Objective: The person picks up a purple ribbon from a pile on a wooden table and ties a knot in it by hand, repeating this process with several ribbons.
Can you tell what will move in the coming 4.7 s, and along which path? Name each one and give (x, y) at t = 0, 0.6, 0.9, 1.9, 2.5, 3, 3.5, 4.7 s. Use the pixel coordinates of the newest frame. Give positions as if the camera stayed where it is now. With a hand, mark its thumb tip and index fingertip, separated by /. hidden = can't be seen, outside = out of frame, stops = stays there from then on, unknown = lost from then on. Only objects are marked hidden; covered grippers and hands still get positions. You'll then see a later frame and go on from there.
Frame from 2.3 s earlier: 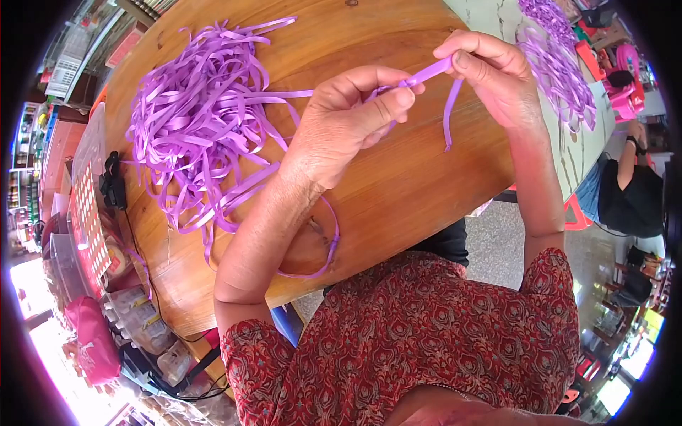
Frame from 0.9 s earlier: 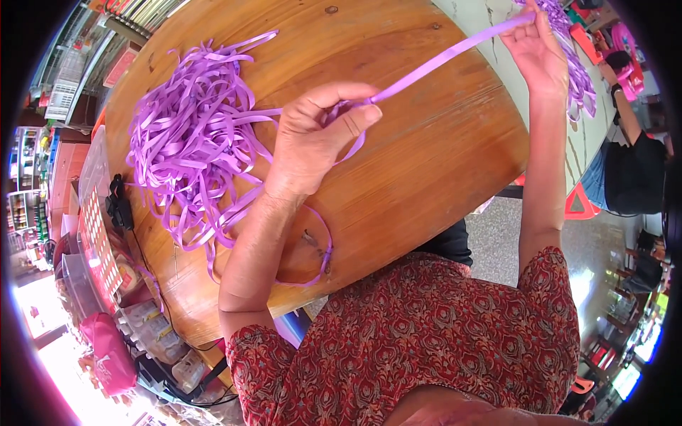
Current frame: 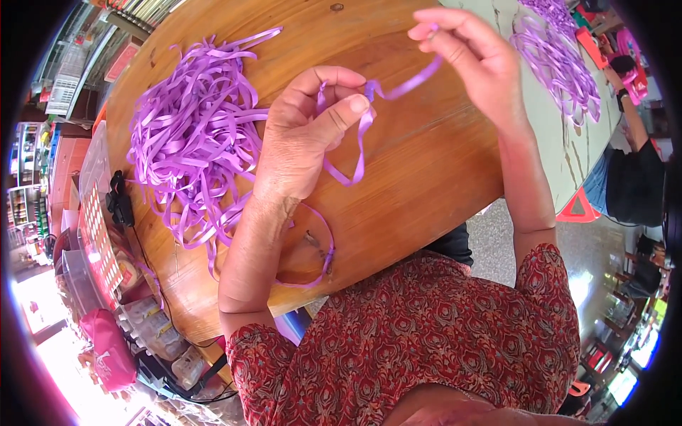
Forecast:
purple ribbon with clasp: (370, 101) (381, 132) (347, 88) (380, 122) (386, 65) (372, 75) (369, 73) (321, 191)
left hand: (358, 98)/(360, 78) (371, 116)/(357, 78) (308, 84)/(276, 46) (375, 134)/(381, 121) (242, 129)/(240, 121) (192, 154)/(188, 146) (128, 186)/(134, 173) (264, 186)/(264, 156)
right hand: (430, 44)/(418, 16) (394, 121)/(384, 99) (398, 115)/(401, 93) (413, 126)/(410, 111) (544, 57)/(547, 51) (564, 76)/(564, 69) (558, 82)/(556, 73) (348, 147)/(321, 123)

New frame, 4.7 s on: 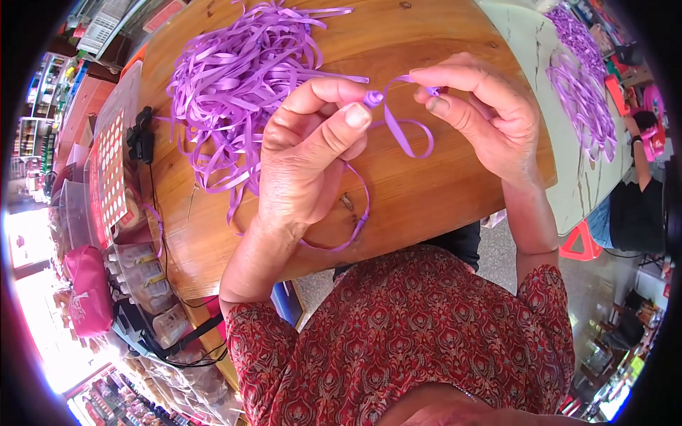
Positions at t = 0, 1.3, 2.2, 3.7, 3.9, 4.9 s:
purple ribbon with clasp: (403, 133) (416, 141) (408, 163) (409, 127) (412, 130) (420, 121)
left hand: (356, 112)/(361, 89) (401, 122)/(393, 89) (398, 134)/(395, 120) (390, 135)/(391, 117) (395, 136)/(393, 120) (394, 133)/(390, 110)
right hand: (428, 106)/(417, 77) (424, 105)/(417, 61) (403, 138)/(392, 90) (402, 140)/(398, 112) (407, 143)/(404, 119) (422, 121)/(417, 81)

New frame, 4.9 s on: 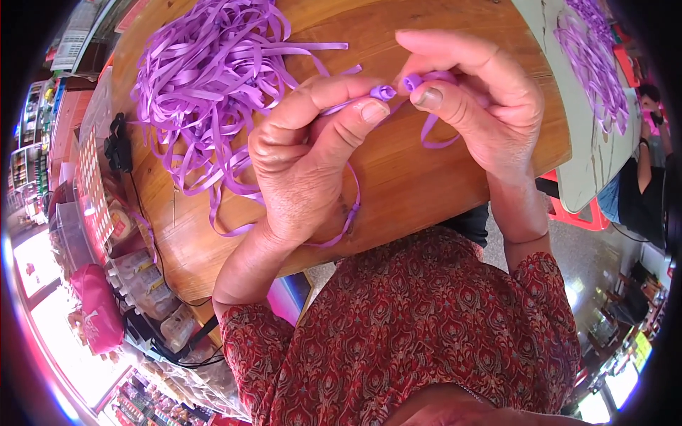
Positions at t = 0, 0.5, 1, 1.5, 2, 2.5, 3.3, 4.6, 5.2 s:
purple ribbon with clasp: (410, 96) (395, 89) (395, 92) (396, 94) (401, 102) (399, 121) (400, 110) (376, 108) (399, 114)
left hand: (377, 113)/(368, 84) (372, 112)/(370, 86) (364, 108)/(371, 84) (367, 108)/(377, 85) (375, 115)/(384, 92) (375, 130)/(379, 110) (373, 119)/(376, 100) (376, 167)/(404, 148) (377, 131)/(373, 114)
right hand: (413, 96)/(402, 43) (411, 102)/(406, 70) (410, 100)/(402, 78) (414, 94)/(400, 77) (415, 97)/(407, 82) (407, 120)/(403, 103) (407, 114)/(385, 69) (414, 159)/(424, 167) (420, 130)/(410, 92)

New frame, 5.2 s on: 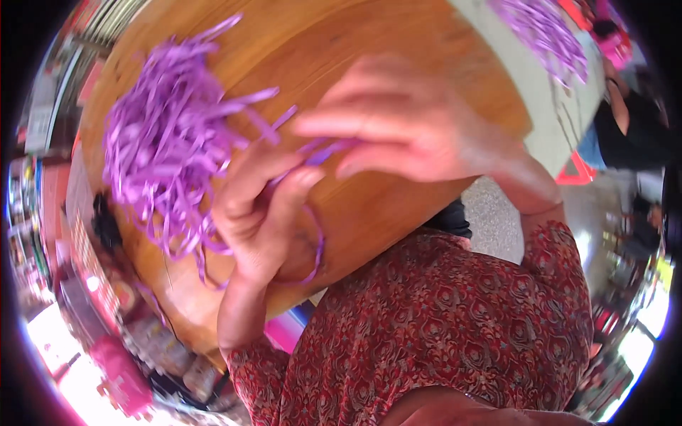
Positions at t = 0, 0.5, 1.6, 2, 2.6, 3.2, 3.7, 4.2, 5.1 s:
purple ribbon with clasp: (322, 154) (374, 127) (538, 25) hidden hidden hidden hidden hidden hidden
purple ribbon with clasp: hidden hidden hidden hidden (159, 216) hidden hidden outside (464, 10)
left hand: (311, 173)/(301, 161) (288, 160)/(291, 139) (329, 172)/(322, 153) (191, 217)/(183, 216) (167, 217)/(167, 213) unknown
right hand: (343, 164)/(321, 134) (456, 123)/(455, 113) (545, 7)/outside (412, 60)/(400, 45) (329, 105)/(322, 99) (324, 97)/(319, 92) (310, 105)/(296, 81) outside outside

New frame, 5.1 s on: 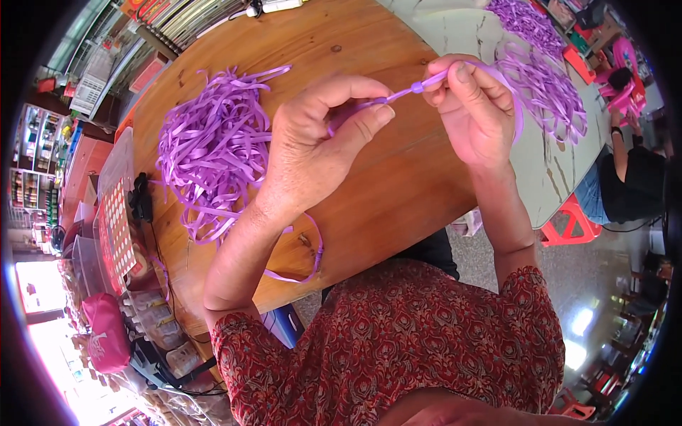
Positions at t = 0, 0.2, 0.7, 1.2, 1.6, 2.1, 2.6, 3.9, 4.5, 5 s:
purple ribbon with clasp: (417, 87) (413, 90) (381, 106) (367, 132) (403, 112) (364, 128) (358, 135) (388, 110) (381, 117) (382, 121)
left hand: (383, 115)/(384, 98) (355, 126)/(356, 109) (277, 170)/(275, 162) (307, 155)/(302, 123) (391, 100)/(405, 101) (375, 109)/(375, 106) (375, 113)/(376, 112) (382, 122)/(382, 108) (385, 126)/(383, 119) (382, 123)/(384, 121)
right hand: (466, 70)/(445, 62) (472, 72)/(445, 67) (480, 68)/(465, 64) (403, 114)/(396, 106) (412, 115)/(401, 107) (427, 100)/(411, 84) (404, 127)/(400, 108) (398, 124)/(385, 102) (392, 128)/(389, 111) (397, 133)/(385, 114)

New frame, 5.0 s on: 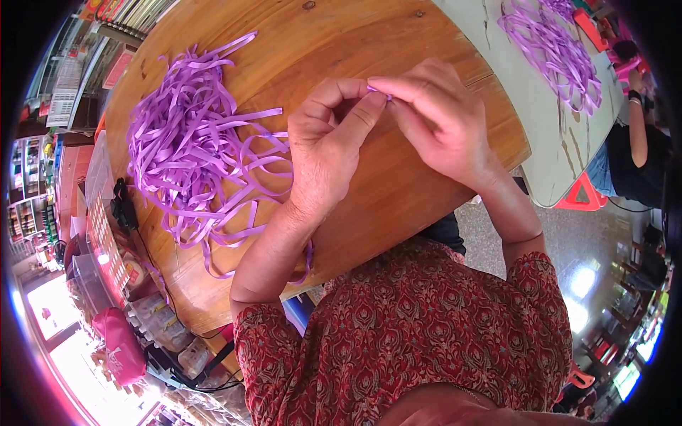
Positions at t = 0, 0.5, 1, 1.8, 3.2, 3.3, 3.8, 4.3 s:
purple ribbon with clasp: (375, 92) (346, 137) (364, 85) (364, 88) (364, 120) (364, 121) (352, 122) (359, 123)
left hand: (375, 95)/(377, 92) (364, 92)/(368, 89) (371, 87)/(369, 83) (357, 93)/(357, 79) (368, 94)/(367, 86) (367, 93)/(367, 88) (376, 95)/(376, 98) (373, 92)/(374, 93)
right hand: (395, 105)/(379, 83) (393, 107)/(367, 83) (387, 85)/(382, 76) (387, 83)/(376, 67) (398, 83)/(390, 73) (397, 85)/(384, 62) (401, 100)/(400, 86) (403, 106)/(392, 69)

